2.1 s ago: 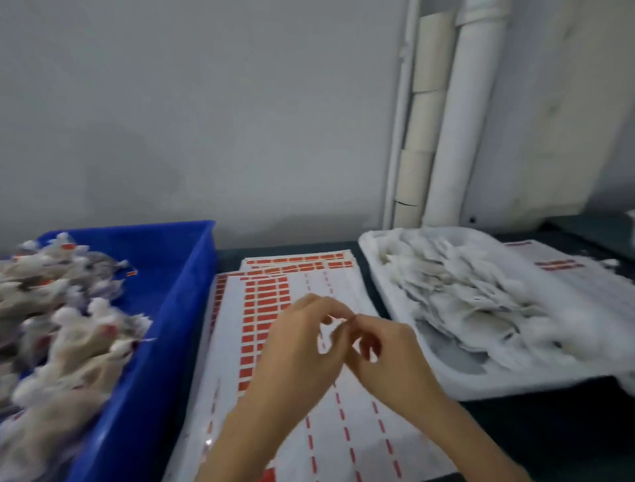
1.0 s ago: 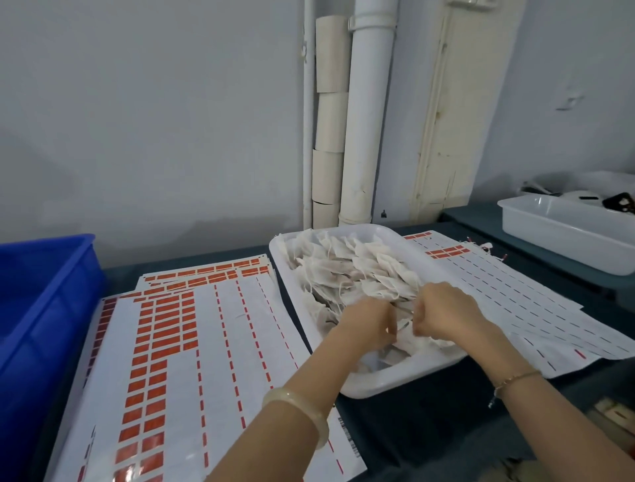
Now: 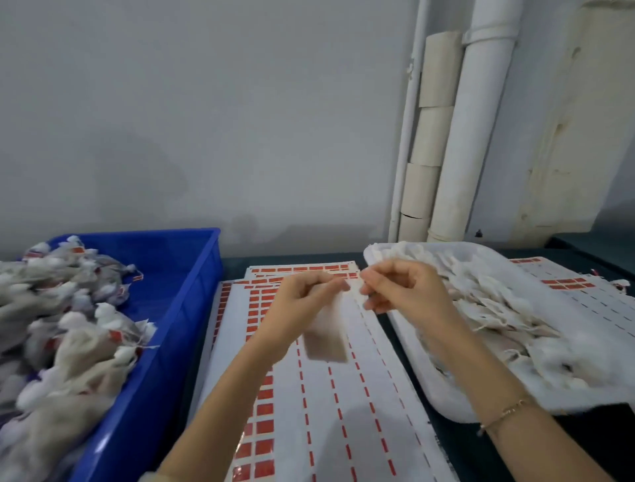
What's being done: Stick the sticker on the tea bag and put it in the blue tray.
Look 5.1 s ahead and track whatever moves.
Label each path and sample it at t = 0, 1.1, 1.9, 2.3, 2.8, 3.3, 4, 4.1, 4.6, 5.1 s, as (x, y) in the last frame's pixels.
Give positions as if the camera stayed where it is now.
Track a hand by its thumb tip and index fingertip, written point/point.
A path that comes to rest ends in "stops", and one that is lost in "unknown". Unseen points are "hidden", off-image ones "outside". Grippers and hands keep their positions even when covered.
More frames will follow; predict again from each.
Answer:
white drawstring tea bag: (324, 336) (282, 376) (289, 368) (308, 364) (270, 331) (282, 340) (292, 351) (293, 351) (286, 353) (289, 356)
left hand: (345, 281)/(351, 287) (286, 341)/(290, 344) (291, 344)/(294, 335) (304, 349)/(319, 354) (268, 324)/(278, 315) (294, 347)/(294, 333) (289, 335)/(292, 336) (291, 335)/(297, 340) (285, 333)/(292, 334) (286, 338)/(290, 332)
right hand: (363, 272)/(362, 275) (305, 338)/(306, 340) (345, 312)/(333, 314) (358, 305)/(350, 303) (317, 339)/(319, 341) (285, 356)/(281, 356) (297, 340)/(298, 336) (297, 342)/(299, 337) (296, 344)/(296, 341) (302, 356)/(304, 338)

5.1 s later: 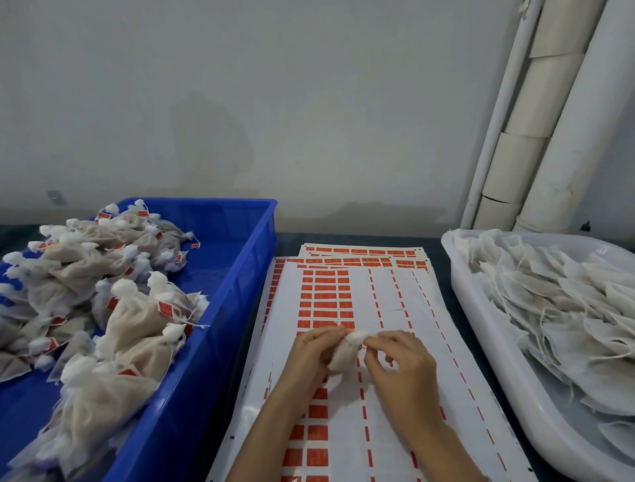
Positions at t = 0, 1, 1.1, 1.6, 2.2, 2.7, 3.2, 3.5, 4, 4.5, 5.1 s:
white drawstring tea bag: (346, 353) (343, 363) (339, 362) (348, 364) (351, 365) (338, 353) (334, 352) (334, 356) (321, 331) (317, 322) hidden
left hand: (343, 332)/(348, 326) (355, 336)/(361, 344) (350, 326)/(356, 336) (354, 335)/(357, 326) (360, 339)/(363, 343) (351, 333)/(352, 332) (347, 331)/(349, 325) (344, 328)/(350, 336) (342, 314)/(353, 318) (345, 324)/(341, 305) (354, 334)/(347, 314)
right hand: (361, 354)/(365, 335) (348, 357)/(351, 337) (346, 354)/(351, 336) (354, 346)/(361, 344) (375, 345)/(383, 337) (380, 343)/(385, 340) (367, 344)/(367, 324) (372, 343)/(368, 334) (371, 313)/(364, 302) (349, 337)/(354, 302) (351, 335)/(356, 307)

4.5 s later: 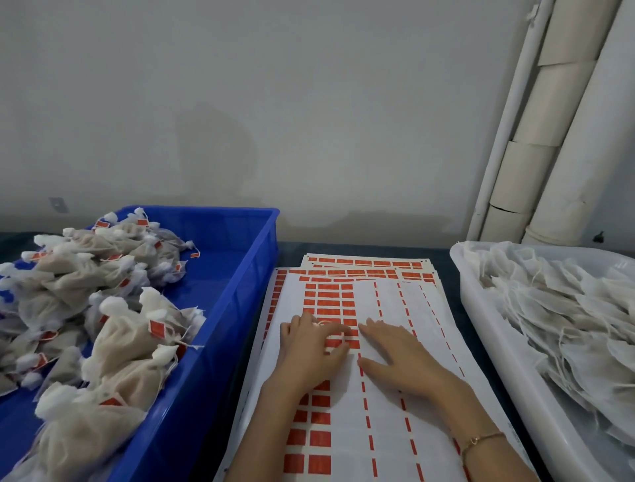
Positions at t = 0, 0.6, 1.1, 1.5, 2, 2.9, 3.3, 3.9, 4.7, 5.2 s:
white drawstring tea bag: (319, 338) hidden hidden hidden hidden (317, 334) (322, 331) (332, 339) (339, 337) (340, 339)
red sticker label: (352, 339) (352, 339) (352, 342) (353, 341) (351, 338) (347, 330) (356, 315) (370, 313) (385, 311) (375, 336)
left hand: (350, 341)/(345, 320) (359, 351)/(352, 330) (361, 347)/(356, 330) (364, 342)/(358, 332) (358, 335)/(354, 334) (330, 307)/(324, 305) (352, 314)/(348, 312) (355, 313)/(355, 297) (371, 332)/(374, 330) (375, 334)/(377, 330)
right hand: (353, 355)/(359, 317) (356, 353)/(361, 322) (363, 349)/(360, 330) (363, 348)/(360, 330) (362, 348)/(359, 329) (362, 348)/(359, 328) (348, 329)/(357, 300) (371, 308)/(353, 315) (388, 305)/(386, 307) (372, 329)/(370, 327)

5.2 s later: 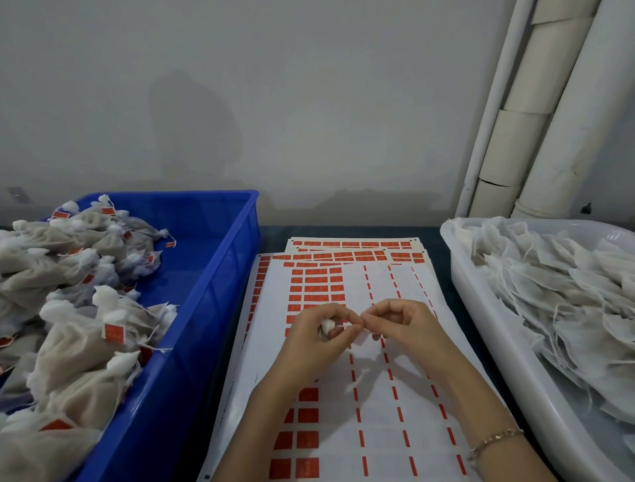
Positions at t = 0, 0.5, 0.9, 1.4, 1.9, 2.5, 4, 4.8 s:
white drawstring tea bag: (326, 330) (325, 330) (322, 328) (317, 324) (318, 325) (317, 326) (317, 349) (316, 327)
red sticker label: (362, 333) (362, 334) (362, 333) (358, 315) (358, 316) (358, 314) (346, 314) (354, 324)
left hand: (364, 322)/(366, 318) (361, 321)/(361, 317) (358, 320)/(358, 317) (352, 311)/(353, 314) (353, 310)/(353, 315) (352, 313)/(354, 313) (338, 304)/(337, 323) (349, 311)/(350, 318)
right hand: (361, 317)/(358, 315) (360, 315)/(359, 313) (359, 315)/(360, 312) (373, 290)/(363, 277) (360, 315)/(363, 292) (365, 304)/(361, 297) (354, 314)/(350, 306) (350, 314)/(351, 315)

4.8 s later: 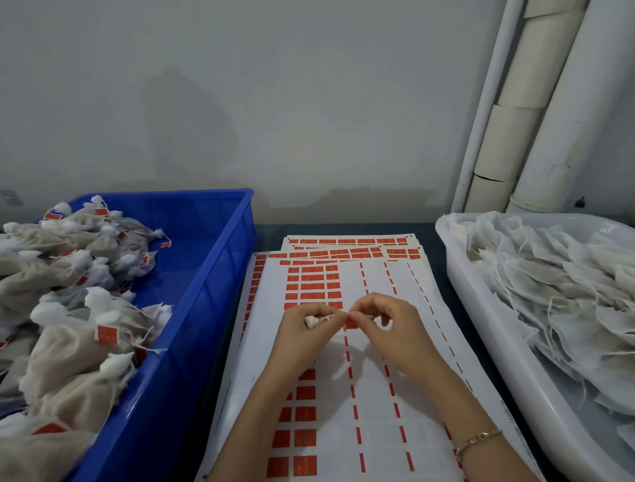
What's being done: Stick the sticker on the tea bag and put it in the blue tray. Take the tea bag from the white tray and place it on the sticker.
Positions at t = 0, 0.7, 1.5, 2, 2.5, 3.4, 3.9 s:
white drawstring tea bag: (313, 325) (303, 344) outside hidden hidden hidden hidden
red sticker label: (351, 321) (317, 326) hidden hidden hidden hidden hidden
left hand: (346, 309)/(347, 315) (309, 326)/(306, 312) outside (314, 364)/(327, 334) outside outside outside
right hand: (347, 312)/(348, 312) (325, 342)/(321, 312) outside (280, 393)/(265, 386) outside outside outside

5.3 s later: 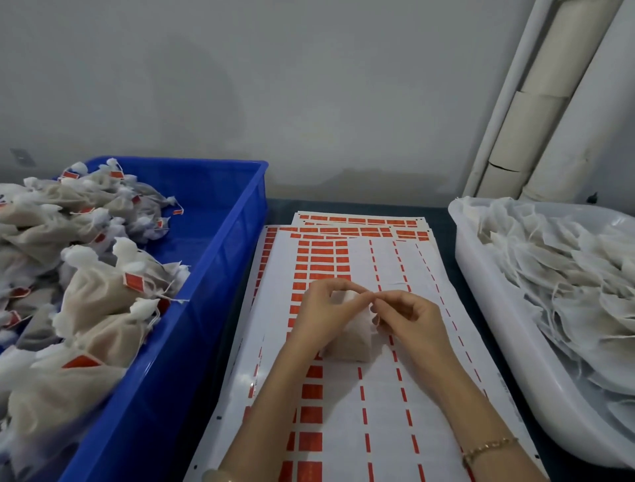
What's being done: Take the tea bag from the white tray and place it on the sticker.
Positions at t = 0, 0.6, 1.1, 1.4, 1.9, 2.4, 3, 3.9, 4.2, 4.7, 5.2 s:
white drawstring tea bag: (350, 330) (357, 334) (360, 329) (380, 326) (362, 298) (348, 287) (353, 291) (349, 310) (348, 312) (363, 312) (354, 314)
left hand: (377, 289)/(370, 291) (376, 285)/(377, 297) (371, 286)/(384, 292) (385, 301)/(404, 311) (363, 282)/(373, 278) (354, 285)/(356, 278) (355, 273)/(369, 281) (351, 289)/(353, 282) (354, 289)/(355, 284) (361, 289)/(366, 285) (367, 288)/(374, 291)
right hand: (374, 301)/(369, 293) (386, 293)/(389, 289) (413, 277)/(405, 275) (443, 266)/(428, 257) (430, 277)/(422, 275) (373, 305)/(368, 305) (383, 285)/(381, 276) (367, 300)/(369, 298) (369, 307)/(366, 295) (368, 306)/(373, 290) (366, 308)/(370, 291)

